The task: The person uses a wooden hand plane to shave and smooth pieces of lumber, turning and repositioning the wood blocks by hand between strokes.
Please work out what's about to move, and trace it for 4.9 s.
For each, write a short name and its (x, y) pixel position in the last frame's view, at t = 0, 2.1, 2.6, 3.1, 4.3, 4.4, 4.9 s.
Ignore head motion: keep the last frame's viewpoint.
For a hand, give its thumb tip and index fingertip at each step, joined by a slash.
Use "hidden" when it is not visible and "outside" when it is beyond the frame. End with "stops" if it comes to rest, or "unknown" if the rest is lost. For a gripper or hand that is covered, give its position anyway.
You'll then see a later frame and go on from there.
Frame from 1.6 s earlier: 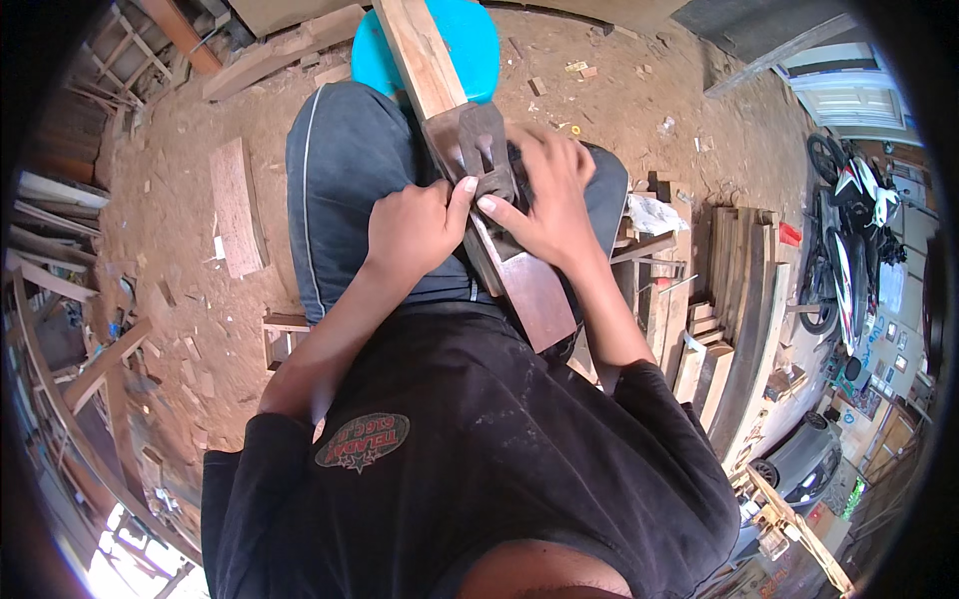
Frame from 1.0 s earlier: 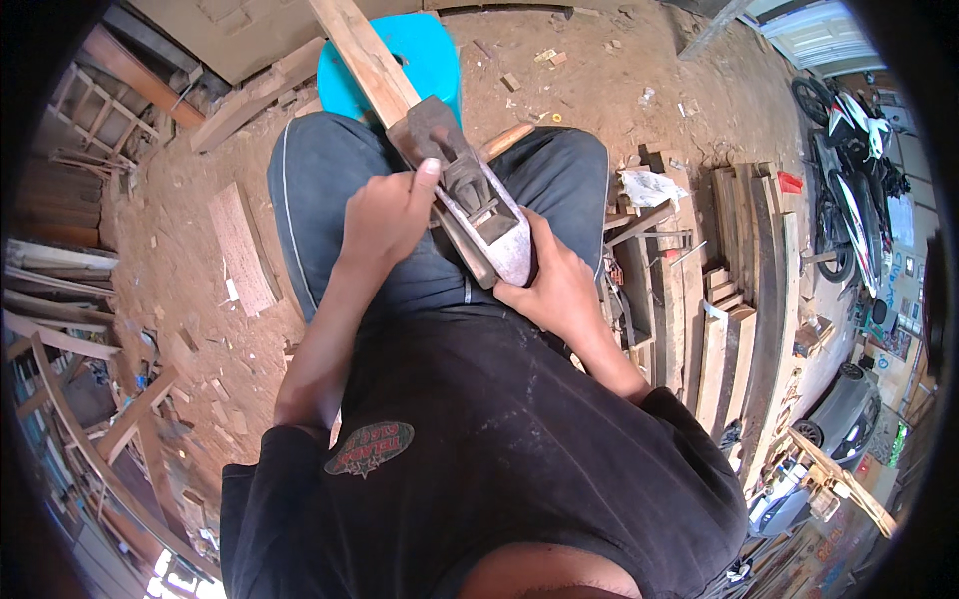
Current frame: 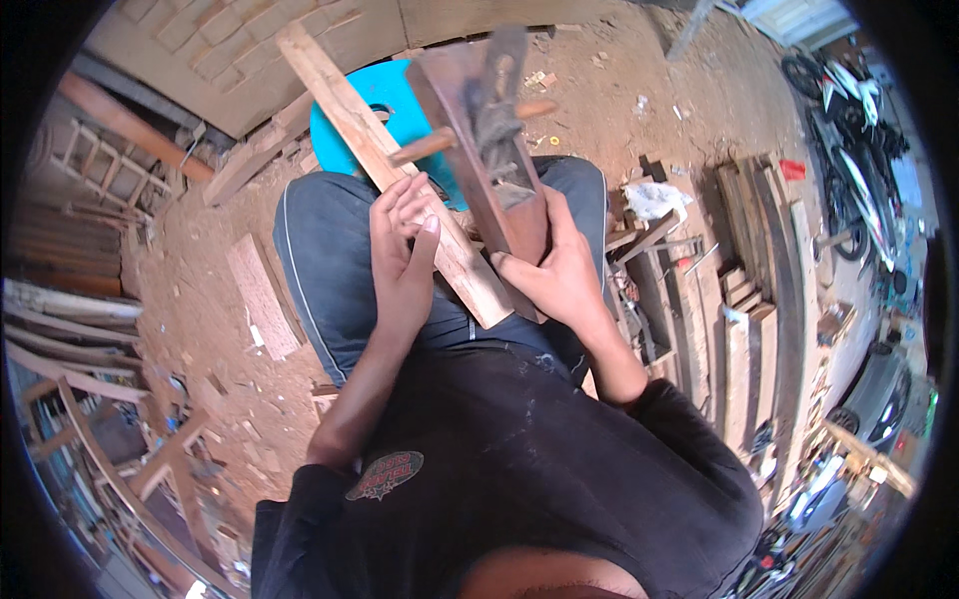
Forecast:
wooden hand plane: (487, 157) (455, 182) (406, 176) (381, 152) (385, 145) (391, 149) (441, 227)
long pale lumber piece: (402, 177) (384, 172) (384, 172) (384, 172) (410, 197) (415, 201) (395, 147)
left hand: (425, 217)/(409, 177) (358, 196)/(340, 175) (337, 187)/(360, 177) (311, 165)/(339, 156) (344, 53)/(300, 35) stops
right hand: (499, 256)/(534, 184) (477, 244)/(478, 197) (439, 247)/(461, 195) (409, 215)/(439, 167) (337, 142)/(366, 87) (345, 142)/(375, 90) (397, 223)/(418, 152)

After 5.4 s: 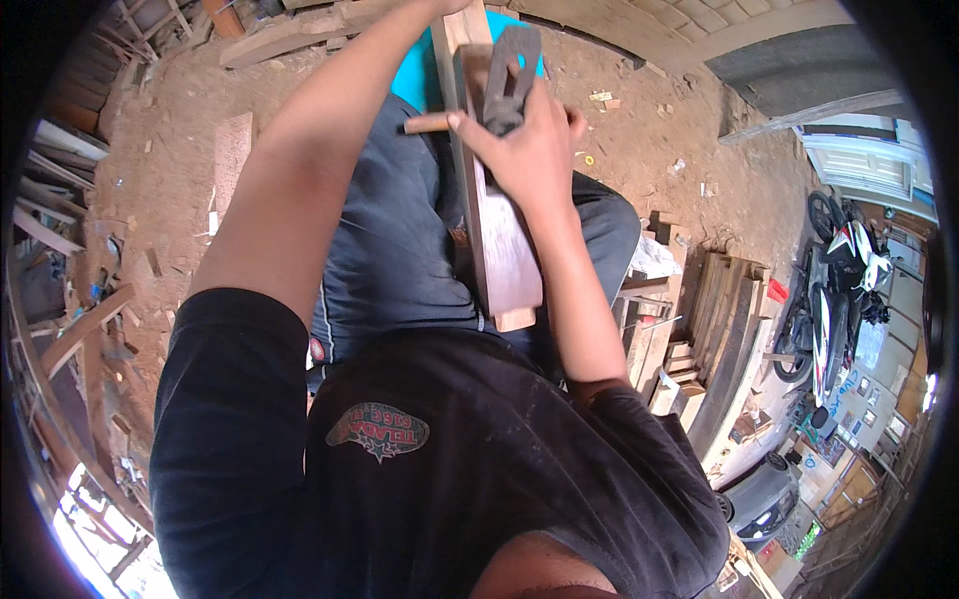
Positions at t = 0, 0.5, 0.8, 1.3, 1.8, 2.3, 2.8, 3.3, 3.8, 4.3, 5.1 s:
wooden hand plane: (498, 157) (490, 136) (488, 224) (479, 85) (501, 240) (488, 228) (490, 214) (516, 281) (535, 306) (626, 263) (638, 250)
long pale lumber piece: (462, 135) (455, 132) (465, 73) (457, 130) (468, 80) (488, 104) (488, 104) (491, 162) (487, 158) (497, 165) (497, 165)
left hand: outside outside outside outside outside (355, 182)/(351, 157) (395, 128)/(373, 91) (446, 126)/(453, 104) (449, 138)/(454, 113) (512, 221)/(512, 188) (512, 309)/(521, 263)
right hand: (460, 121)/(514, 77) (445, 97)/(490, 52) (449, 184)/(490, 129) (433, 68)/(474, 25) (457, 216)/(496, 153) (486, 338)/(547, 257) (494, 319)/(550, 240) (527, 378)/(566, 304) (553, 393)/(589, 325) (604, 327)/(605, 276) (625, 307)/(600, 260)

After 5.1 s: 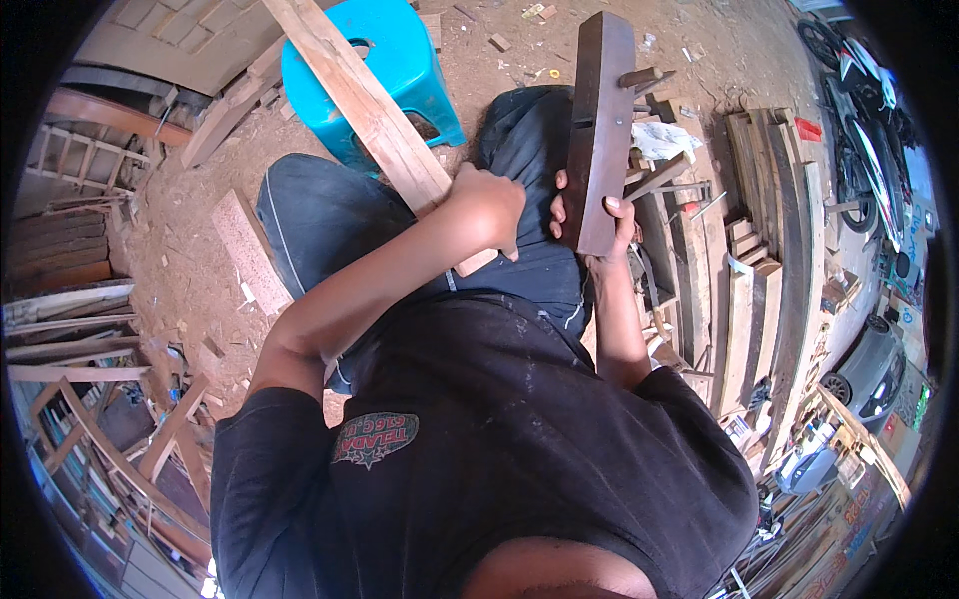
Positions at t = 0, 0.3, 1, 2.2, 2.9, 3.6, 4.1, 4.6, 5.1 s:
wooden hand plane: (601, 132) (595, 132) (597, 132) (589, 130) (554, 149) (566, 131) (550, 127) (534, 132) (555, 146)
long pale lumber piece: (382, 127) (382, 127) (382, 127) (379, 119) (384, 107) (369, 98) (361, 103) (365, 99) (374, 104)
left hand: (505, 249)/(497, 201) (502, 212)/(491, 185) (489, 199)/(483, 179) (422, 158)/(344, 142) (388, 134)/(377, 128) (334, 149)/(369, 91) (322, 136)/(352, 82) (450, 164)/(360, 140) (446, 145)/(353, 118)
right hand: (613, 198)/(571, 161) (611, 199)/(570, 162) (610, 198)/(576, 163) (604, 196)/(565, 166) (578, 220)/(543, 186) (598, 187)/(550, 162) (586, 186)/(536, 161) (562, 193)/(533, 152) (581, 206)/(541, 170)

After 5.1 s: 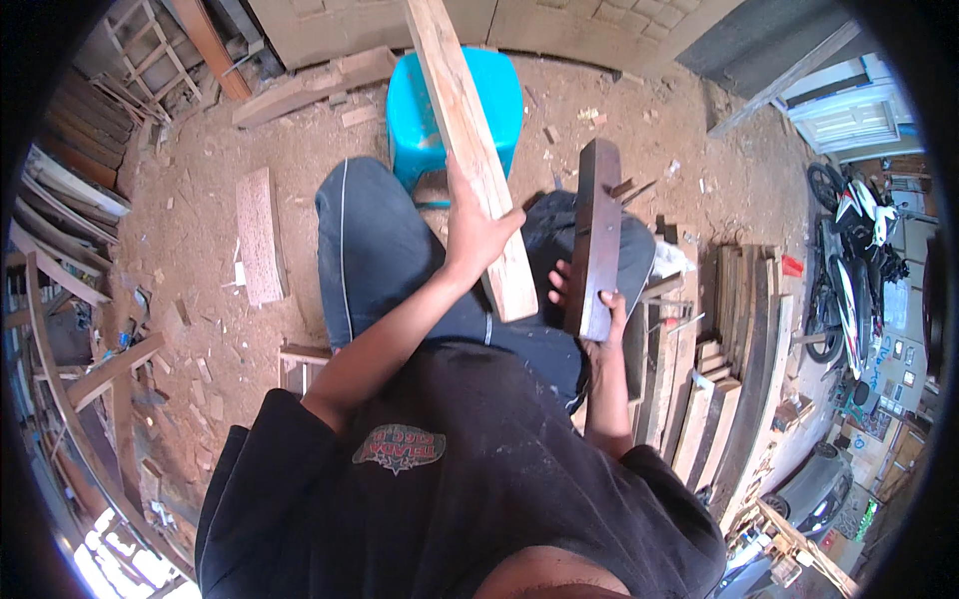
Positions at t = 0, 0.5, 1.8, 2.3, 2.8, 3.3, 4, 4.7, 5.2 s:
wooden hand plane: (596, 240) (598, 251) (507, 56) (485, 97) (498, 12) (487, 36) outside outside (473, 89)
long pale lumber piece: (470, 150) (470, 171) (476, 167) (476, 175) (472, 145) (476, 93) stops
left hand: (511, 209)/(446, 154) (502, 228)/(444, 163) (492, 250)/(445, 188) (493, 248)/(448, 186) (471, 229)/(437, 181) (486, 28)/outside outside outside (468, 54)/(433, 47)
right hand: (605, 292)/(576, 256) (608, 309)/(576, 267) (480, 76)/(536, 35) (473, 72)/(539, 34) (464, 74)/(533, 36) (461, 85)/(524, 42) outside outside (468, 54)/(506, 47)

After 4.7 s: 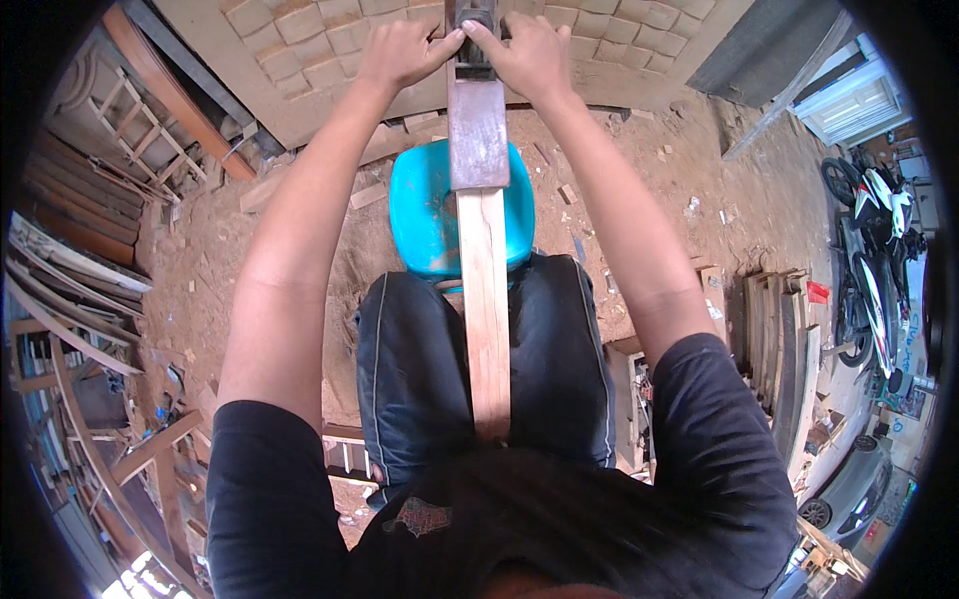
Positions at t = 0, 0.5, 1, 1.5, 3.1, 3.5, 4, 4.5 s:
wooden hand plane: (477, 78) (480, 213) (485, 68) (483, 55) (471, 116) (476, 204) (476, 233) (469, 282)
left hand: (467, 43)/(431, 44) (469, 173)/(429, 163) (469, 35)/(437, 20) (464, 28)/(439, 4) (455, 94)/(430, 76) (459, 178)/(434, 159) (458, 209)/(437, 179) (453, 251)/(431, 218)
right hand: (464, 37)/(508, 46) (469, 176)/(510, 155) (463, 15)/(509, 17) outside/(510, 6) (449, 72)/(493, 76) (457, 158)/(503, 153) (455, 197)/(503, 184) (446, 242)/(498, 218)

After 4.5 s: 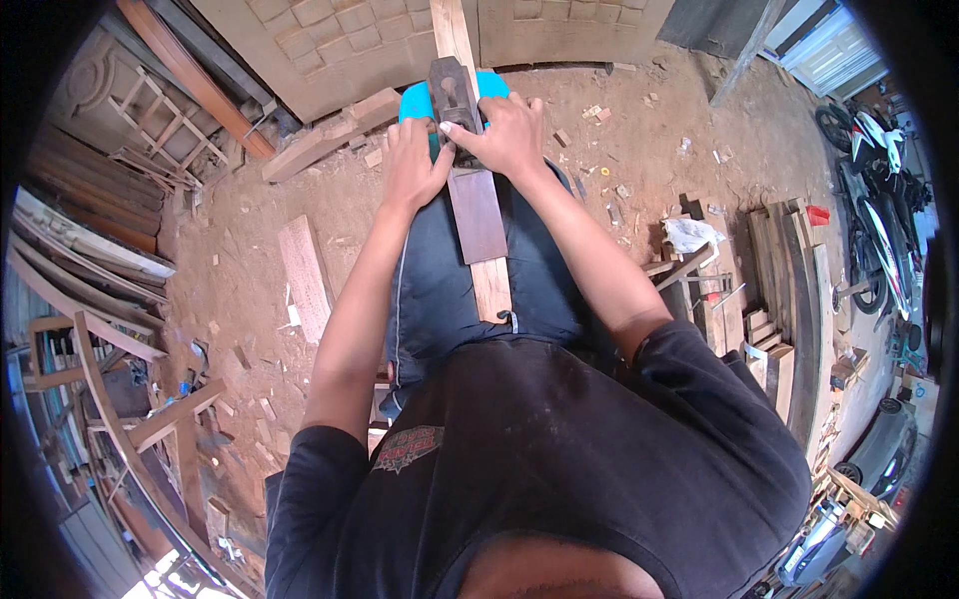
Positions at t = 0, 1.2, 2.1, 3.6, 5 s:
wooden hand plane: (468, 165) (484, 249) (498, 67) (463, 27) (482, 200)
left hand: (452, 141)/(432, 117) (471, 231)/(451, 205) (450, 18)/(429, 2) (448, 13)/(427, 4) (467, 182)/(448, 160)
right hand: (445, 127)/(487, 114) (466, 226)/(506, 204) outside/(483, 5) outside (466, 165)/(502, 152)

